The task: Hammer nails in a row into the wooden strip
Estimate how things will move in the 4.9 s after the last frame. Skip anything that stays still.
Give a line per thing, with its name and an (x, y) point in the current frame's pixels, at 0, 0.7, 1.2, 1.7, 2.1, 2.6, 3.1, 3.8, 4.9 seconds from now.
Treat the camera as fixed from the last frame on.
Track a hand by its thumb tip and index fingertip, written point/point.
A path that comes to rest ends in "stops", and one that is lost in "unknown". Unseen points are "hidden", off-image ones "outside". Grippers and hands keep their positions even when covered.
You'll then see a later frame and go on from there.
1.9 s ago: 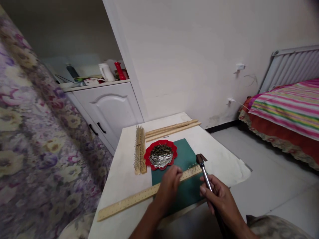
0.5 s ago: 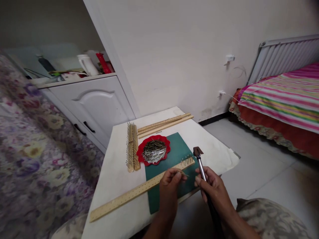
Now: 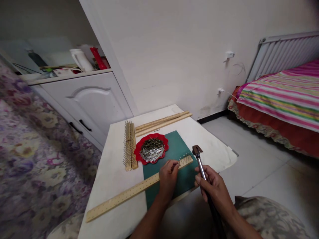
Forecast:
claw hammer: (204, 178) (195, 184) (194, 184) (199, 181) (194, 184) (202, 180) (195, 180) (190, 182) (200, 178)
left hand: (178, 165)/(181, 166) (179, 166)/(182, 168) (179, 167)/(181, 169) (179, 166)/(182, 167) (179, 166)/(181, 169) (176, 165)/(179, 164) (179, 163)/(180, 167) (177, 164)/(178, 168) (156, 160)/(157, 159)
right hand: (196, 175)/(196, 172) (190, 185)/(189, 182) (188, 185)/(187, 182) (193, 182)/(191, 177) (188, 186)/(188, 184) (195, 179)/(193, 174) (189, 181)/(189, 179) (184, 182)/(184, 179) (194, 178)/(192, 172)

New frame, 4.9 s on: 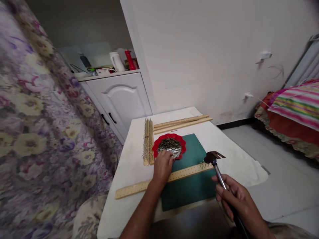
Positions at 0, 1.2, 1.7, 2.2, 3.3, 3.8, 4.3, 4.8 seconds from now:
claw hammer: (224, 186) (221, 185) (217, 186) (222, 186) (229, 186) (228, 185) (214, 186) (211, 185)
steel nail: hidden hidden hidden (208, 189) (196, 163) stops
left hand: (174, 158)/(174, 157) (172, 153)/(172, 154) (172, 151)/(173, 152) (205, 191)/(209, 194) (196, 162)/(198, 166) (196, 163)/(198, 166) (196, 164)/(198, 167) (195, 165)/(197, 169)
right hand: (218, 185)/(214, 178) (215, 184)/(213, 180) (211, 185)/(209, 181) (213, 184)/(213, 177) (220, 181)/(220, 176) (218, 182)/(218, 177) (209, 182)/(205, 179) (206, 183)/(203, 181)

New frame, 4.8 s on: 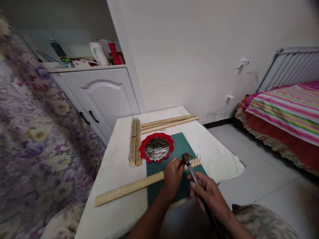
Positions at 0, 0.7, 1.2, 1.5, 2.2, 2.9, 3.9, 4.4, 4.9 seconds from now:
claw hammer: (196, 183) (204, 182) (202, 182) (202, 183) (204, 182) (208, 181) (210, 180) (203, 186) (200, 188)
steel nail: hidden hidden hidden hidden hidden (194, 183) (185, 166) stops
left hand: (182, 164)/(184, 168) (164, 159)/(167, 160) (157, 156)/(157, 158) (157, 154)/(157, 156) (164, 157)/(165, 159) (194, 185)/(192, 184) (184, 166)/(186, 169) stops
right hand: (191, 181)/(189, 179) (200, 180)/(196, 177) (197, 181)/(195, 178) (197, 182)/(195, 179) (197, 180)/(196, 176) (200, 177)/(200, 172) (203, 177)/(202, 173) (198, 183)/(195, 180) (194, 187)/(193, 183)

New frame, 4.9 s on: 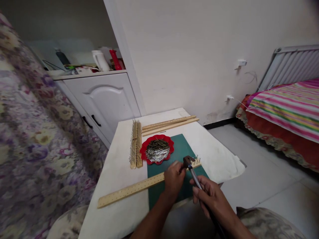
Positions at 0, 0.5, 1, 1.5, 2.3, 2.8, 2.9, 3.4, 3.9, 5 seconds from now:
claw hammer: (199, 188) (201, 186) (203, 184) (201, 184) (202, 184) (205, 182) (205, 182) (203, 183) (204, 182) (195, 184)
steel nail: hidden hidden hidden hidden hidden (191, 185) (190, 184) (178, 174) (178, 166) (181, 164)
left hand: (184, 168)/(185, 171) (184, 168)/(187, 170) (170, 172)/(172, 172) (155, 158)/(156, 159) (162, 159)/(163, 160) (187, 188)/(187, 188) (188, 187)/(187, 186) (180, 176)/(181, 177) (180, 165)/(181, 167) (181, 165)/(182, 167)
right hand: (193, 187)/(192, 183) (195, 185)/(194, 182) (196, 182)/(195, 180) (195, 183)/(194, 181) (195, 183)/(195, 180) (197, 179)/(197, 174) (198, 179)/(198, 175) (196, 179)/(195, 176) (196, 179)/(196, 176) (189, 182)/(188, 180)

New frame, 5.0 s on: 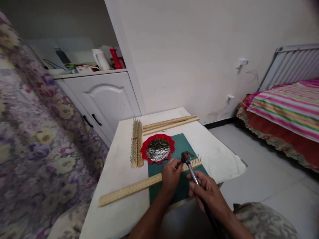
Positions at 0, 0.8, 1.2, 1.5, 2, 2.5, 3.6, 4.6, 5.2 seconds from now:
claw hammer: (196, 183) (199, 182) (201, 183) (200, 182) (199, 183) (200, 184) (204, 181) stops
steel nail: hidden hidden hidden hidden hidden hidden (188, 178) (179, 168) (182, 168)
left hand: (182, 165)/(183, 166) (181, 166)/(183, 166) (161, 164)/(163, 164) (159, 158)/(159, 159) (158, 156)/(159, 158) (157, 155)/(158, 157) (187, 179)/(186, 179) (180, 168)/(181, 171) (181, 168)/(182, 172)
right hand: (190, 181)/(189, 179) (192, 179)/(192, 176) (194, 181)/(194, 178) (193, 182)/(193, 179) (193, 182)/(193, 179) (192, 181)/(192, 178) (195, 180)/(196, 174) (198, 177)/(198, 172) (198, 176)/(198, 172)

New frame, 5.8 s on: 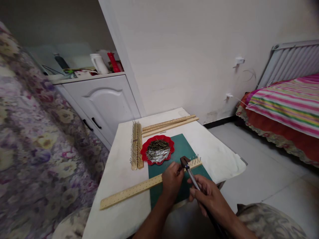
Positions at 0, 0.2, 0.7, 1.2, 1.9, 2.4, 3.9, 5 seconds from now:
claw hammer: (197, 188) (197, 188) (197, 188) (202, 183) (201, 182) (200, 181) (202, 180) (204, 179)
steel nail: hidden hidden hidden hidden hidden hidden (188, 184) (180, 166)
left hand: (181, 169)/(182, 173) (181, 169)/(182, 174) (181, 170)/(182, 174) (178, 173)/(180, 171) (172, 181)/(176, 174) (156, 161)/(158, 161) (184, 187)/(188, 190) (181, 166)/(183, 169)
right hand: (191, 187)/(189, 184) (191, 188)/(189, 184) (190, 188)/(190, 185) (195, 182)/(195, 178) (194, 182)/(194, 178) (194, 182)/(193, 178) (193, 178)/(194, 173) (197, 175)/(197, 172)

